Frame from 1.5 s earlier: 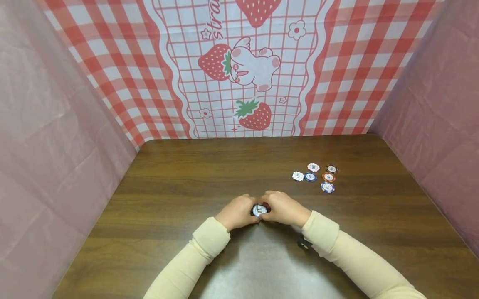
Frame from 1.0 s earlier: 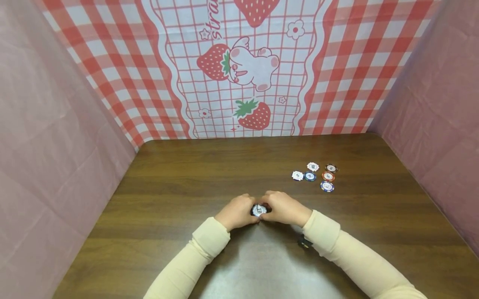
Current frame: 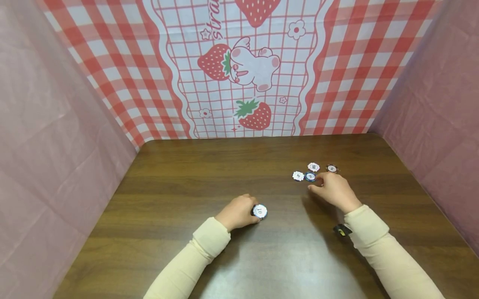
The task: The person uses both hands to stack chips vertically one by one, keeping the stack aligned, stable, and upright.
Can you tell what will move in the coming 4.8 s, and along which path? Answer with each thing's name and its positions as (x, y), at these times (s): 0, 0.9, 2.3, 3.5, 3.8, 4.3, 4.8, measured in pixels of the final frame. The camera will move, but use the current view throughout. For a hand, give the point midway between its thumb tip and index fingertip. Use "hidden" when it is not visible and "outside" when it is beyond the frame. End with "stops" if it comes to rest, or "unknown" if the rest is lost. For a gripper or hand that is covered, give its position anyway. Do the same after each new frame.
dark blue and white poker chip: (327, 187) (326, 186) (319, 187) (274, 200) (267, 206) (261, 211) (260, 211)
right hand: (315, 184) (330, 190) (324, 190) (278, 201) (270, 206) (265, 211) (263, 211)

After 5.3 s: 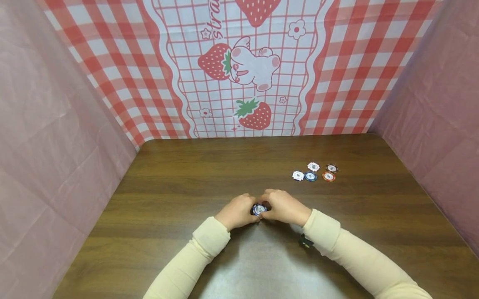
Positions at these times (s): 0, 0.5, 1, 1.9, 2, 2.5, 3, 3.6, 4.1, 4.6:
white poker chip: (298, 175) (298, 175) (298, 175) (297, 175) (297, 175) (297, 176) (292, 178) (280, 188) (271, 200) (264, 206)
right hand: (263, 209) (275, 190) (292, 175) (302, 178) (303, 178) (304, 179) (298, 180) (282, 188) (274, 201) (268, 207)

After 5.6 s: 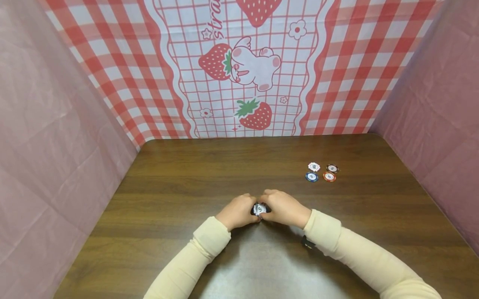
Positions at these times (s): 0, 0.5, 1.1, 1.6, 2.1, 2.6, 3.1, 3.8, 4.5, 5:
light blue poker chip: (312, 177) (312, 177) (312, 177) (312, 177) (312, 177) (312, 177) (310, 177) (310, 176) (302, 178) (286, 185)
right hand: (264, 209) (264, 210) (265, 206) (284, 187) (304, 176) (312, 179) (314, 179) (315, 178) (308, 180) (290, 186)

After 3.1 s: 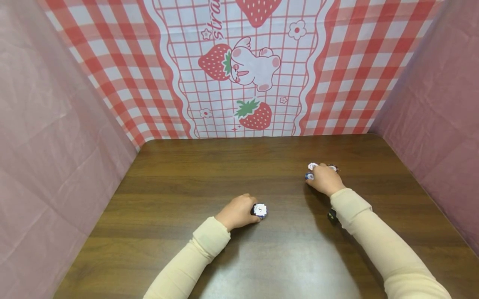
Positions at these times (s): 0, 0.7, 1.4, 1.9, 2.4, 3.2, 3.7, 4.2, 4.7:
light blue poker chip: (310, 177) (310, 177) (302, 178) (285, 186) (271, 199) (262, 209) stops
right hand: (314, 179) (315, 178) (307, 180) (290, 186) (275, 199) (267, 210) (264, 210) (263, 209) (268, 199)

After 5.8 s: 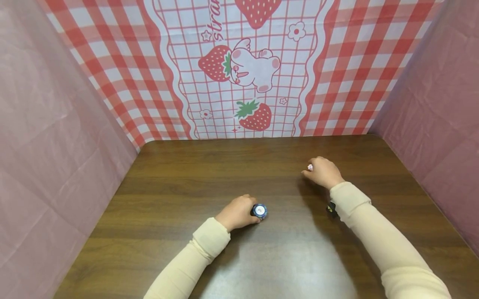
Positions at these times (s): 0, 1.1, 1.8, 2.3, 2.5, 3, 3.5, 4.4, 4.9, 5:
white and purple poker chip: (311, 168) (312, 167) (309, 169) (290, 179) (284, 184) (272, 200) (266, 208) (261, 211) stops
right hand: (310, 169) (318, 168) (314, 172) (295, 180) (288, 186) (277, 201) (271, 209) (265, 212) stops

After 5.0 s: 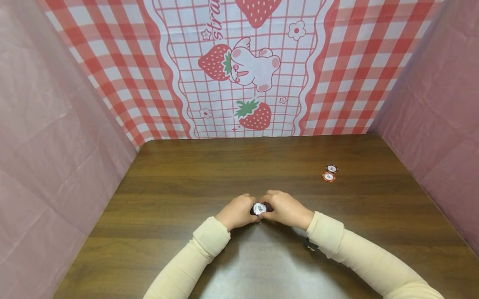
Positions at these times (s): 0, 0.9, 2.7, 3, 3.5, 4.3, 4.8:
red poker chip: (329, 177) (329, 177) (327, 176) (326, 176) (309, 177) (272, 196) (261, 207)
right hand: (263, 209) (287, 187) (331, 178) (331, 178) (312, 179) (275, 197) (264, 207)

